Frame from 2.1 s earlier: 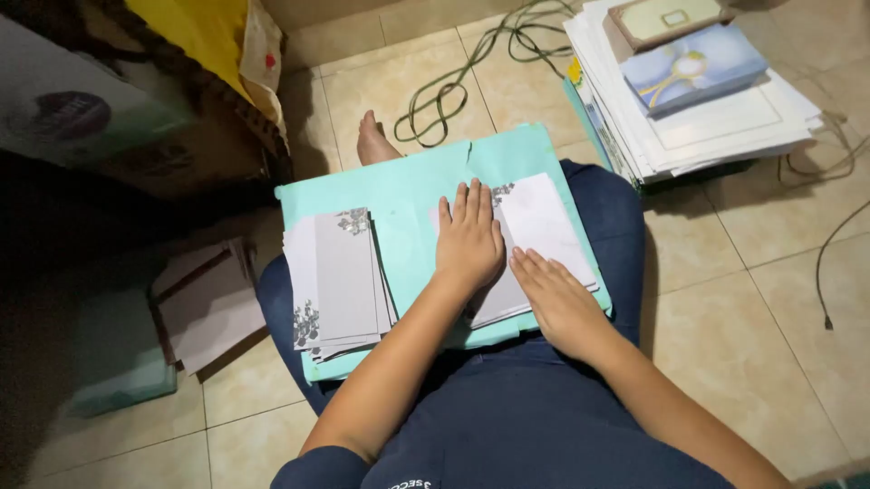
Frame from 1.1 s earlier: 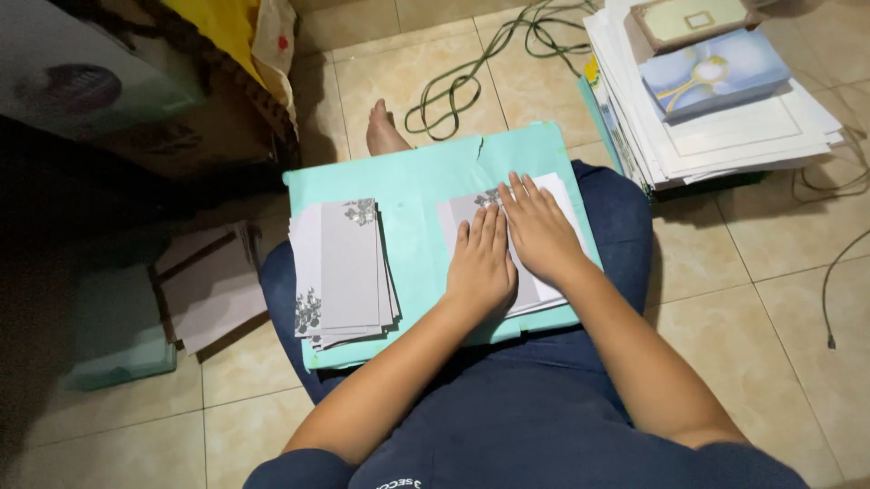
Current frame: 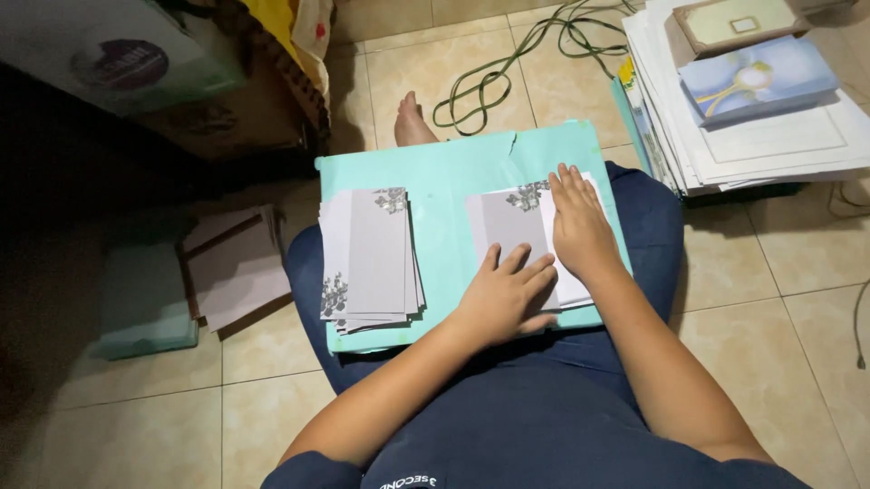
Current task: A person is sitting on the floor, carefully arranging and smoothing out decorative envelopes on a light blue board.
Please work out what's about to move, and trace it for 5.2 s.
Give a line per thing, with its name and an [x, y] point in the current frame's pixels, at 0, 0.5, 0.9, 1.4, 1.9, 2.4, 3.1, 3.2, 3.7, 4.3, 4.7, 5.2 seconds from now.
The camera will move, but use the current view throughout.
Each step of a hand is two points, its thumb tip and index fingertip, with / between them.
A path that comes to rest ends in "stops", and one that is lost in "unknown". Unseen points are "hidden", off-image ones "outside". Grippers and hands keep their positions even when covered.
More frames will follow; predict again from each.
stack of unfolded floral sheets: [540, 244] [540, 244] [540, 244] [552, 255] [577, 235] [561, 228] [543, 232] [544, 233] [549, 238] stops
gray floral envelope: [510, 251] [430, 231] [365, 259] [369, 252] stops
gray floral envelope: hidden [533, 252] [533, 252] [552, 253] [580, 234] [562, 234] [544, 232] [544, 233] [544, 236] [539, 237] [525, 237] [516, 241]
left hand: [548, 317]/[555, 265] [444, 281]/[467, 255] [419, 315]/[418, 277] [534, 277]/[499, 234] [523, 224]/[482, 195] [496, 241]/[488, 215] [498, 236]/[453, 189] [529, 243]/[517, 198] [557, 255]/[546, 212] [556, 235]/[546, 219] [528, 235]/[526, 199] [540, 222]/[537, 184]
right hand: [563, 206]/[550, 176] [562, 206]/[546, 179] [561, 206]/[545, 182] [607, 236]/[617, 225] [638, 245]/[652, 212] [602, 243]/[610, 214] [586, 234]/[589, 223] [584, 235]/[585, 223] [597, 242]/[591, 230] [586, 248]/[567, 233] [558, 247]/[545, 217] [560, 256]/[542, 223]

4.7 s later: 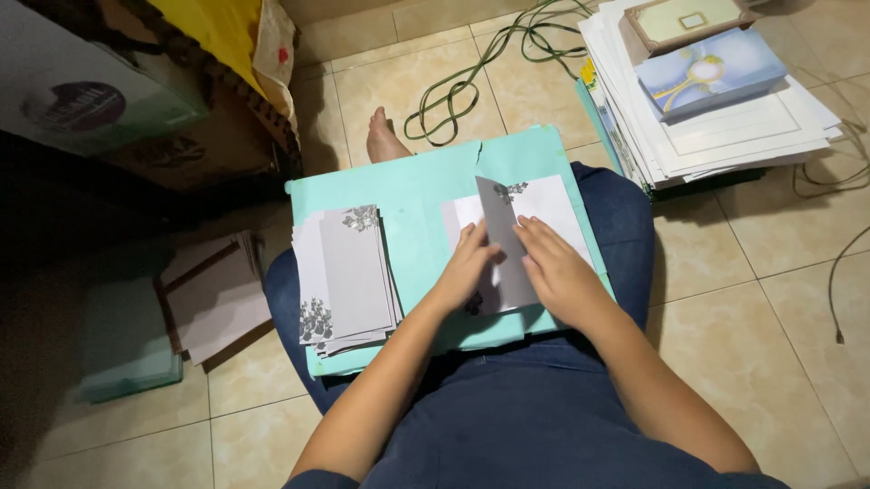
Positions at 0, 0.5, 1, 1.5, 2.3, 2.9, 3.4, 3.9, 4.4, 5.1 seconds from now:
left hand: [499, 247]/[495, 212] [511, 233]/[505, 196] [504, 233]/[497, 195] [503, 231]/[496, 195] [502, 227]/[501, 191] [500, 231]/[493, 193] [502, 222]/[501, 189] [506, 240]/[497, 203] stops
right hand: [529, 257]/[514, 229] [533, 265]/[513, 234] [532, 271]/[514, 238] [522, 246]/[506, 212] [539, 290]/[525, 254] [537, 281]/[515, 248] [529, 266]/[518, 231] [518, 235]/[507, 200] [533, 251]/[512, 218] [521, 231]/[508, 198]

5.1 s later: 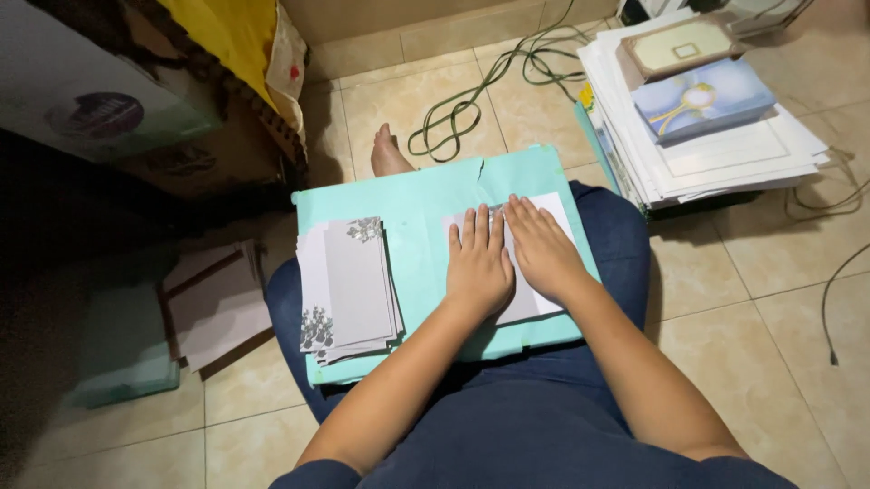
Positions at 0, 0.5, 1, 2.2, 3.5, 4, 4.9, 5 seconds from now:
gray floral envelope: [488, 265] [491, 268] [492, 266] [474, 245] [481, 258] [470, 264] [318, 275] [318, 275]
left hand: [504, 252]/[498, 214] [508, 260]/[506, 222] [505, 238]/[502, 205] [494, 232]/[491, 199] [516, 290]/[504, 248] [522, 317]/[521, 270] [428, 339]/[419, 287] [471, 308]/[475, 268]
right hand: [518, 239]/[505, 207] [524, 257]/[513, 223] [538, 291]/[524, 257] [524, 274]/[503, 242] [514, 241]/[500, 204] [532, 248]/[522, 240] stops

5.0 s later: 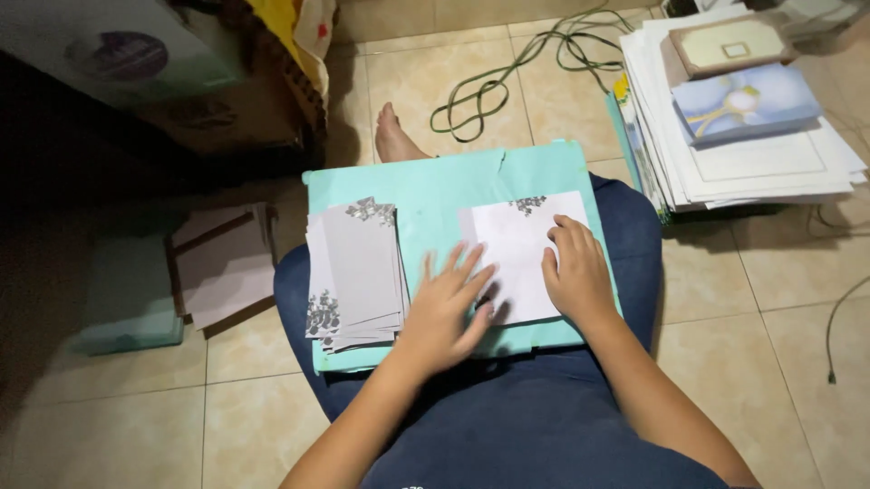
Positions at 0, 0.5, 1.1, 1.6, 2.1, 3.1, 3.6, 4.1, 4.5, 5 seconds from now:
gray floral envelope: [530, 261] [523, 253] [520, 259] [525, 260] [523, 258] [495, 265] stops
left hand: [488, 307]/[497, 266] [532, 269]/[528, 231] [539, 253]/[527, 231] [544, 253]/[531, 231] [527, 251]/[525, 226] [515, 237]/[511, 199] [512, 234]/[512, 199] [523, 269]/[523, 233] [519, 235]/[515, 199] [515, 236]/[507, 200]
right hand: [548, 249]/[549, 238] [555, 262]/[588, 239] [562, 270]/[544, 258] [586, 268]/[564, 259] [572, 320]/[566, 293] [538, 277]/[520, 242] [530, 246]/[518, 210] [530, 237]/[523, 201] [544, 295]/[533, 256] [542, 290]/[523, 254]

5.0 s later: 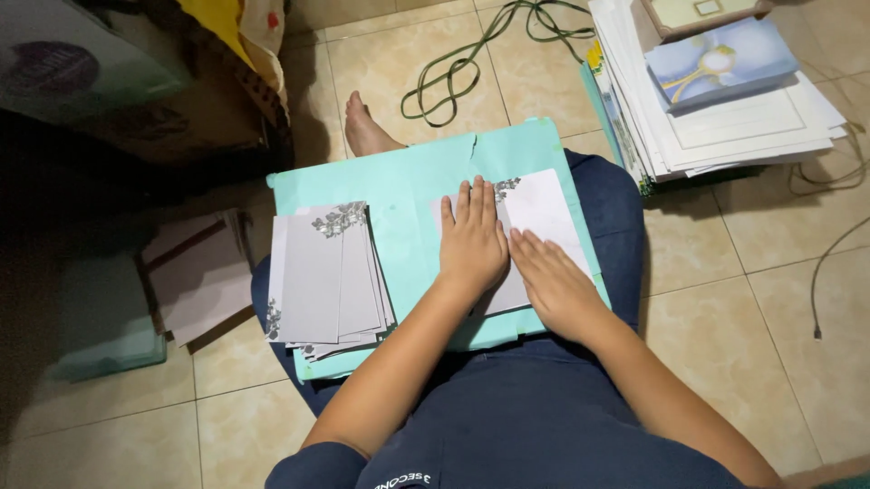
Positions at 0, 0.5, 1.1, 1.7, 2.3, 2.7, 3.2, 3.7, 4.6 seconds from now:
stack of folded floral envelopes: [332, 280] [332, 280] [332, 280] [332, 280] [332, 280] [332, 280] [326, 284] [246, 279] [506, 234]
gray floral envelope: [478, 251] [480, 252] [482, 253] [484, 251] [475, 259] [366, 281] [330, 283] [264, 289] hidden
left hand: [498, 223]/[487, 186] [497, 224]/[487, 188] [497, 225]/[488, 187] [506, 237]/[499, 196] [485, 320]/[515, 286] [385, 353]/[405, 303] [307, 276]/[284, 272] [244, 305]/[219, 292] [466, 256]/[435, 207]
right hand: [529, 275]/[507, 240] [519, 239]/[501, 205] [512, 222]/[495, 187] [516, 218]/[501, 184] [543, 191]/[529, 169] [439, 260]/[424, 247] [353, 269]/[344, 258] [340, 303]/[337, 261] [552, 258]/[560, 197]

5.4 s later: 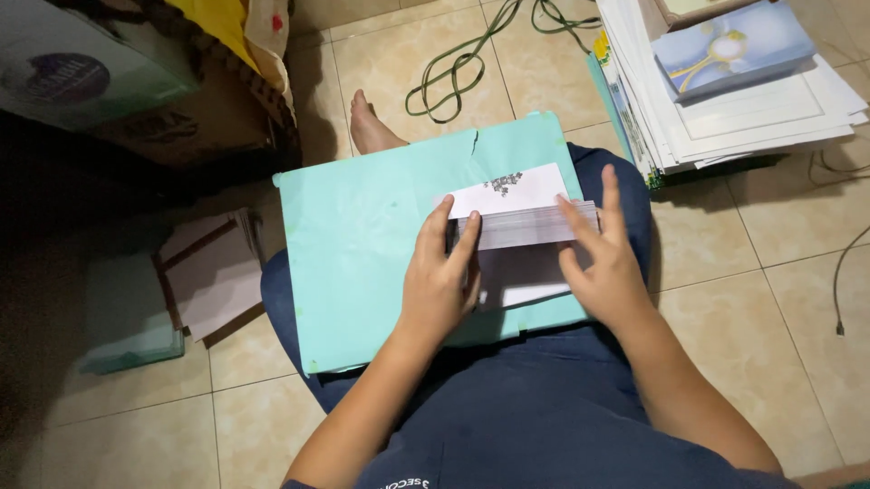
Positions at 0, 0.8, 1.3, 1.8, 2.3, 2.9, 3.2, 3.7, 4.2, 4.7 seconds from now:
stack of folded floral envelopes: [523, 227] [521, 233] [518, 227] [523, 224] [519, 225] [522, 225] [520, 224] [442, 214] [358, 208] [352, 208]
left hand: [469, 254]/[479, 210] [468, 256]/[470, 235] [485, 239]/[479, 224] [489, 239]/[482, 223] [488, 239]/[481, 222] [471, 234]/[468, 218] [468, 235]/[465, 220] [385, 224]/[368, 207] [306, 215]/[291, 208] [303, 217]/[289, 210]
right hand: [569, 247]/[554, 201] [554, 249]/[552, 226] [547, 232]/[550, 221] [489, 244]/[487, 216] [560, 224]/[559, 208] [574, 219]/[576, 207] [579, 224]/[585, 206] [499, 202]/[503, 189] [398, 186]/[406, 182] [399, 200]/[408, 197]

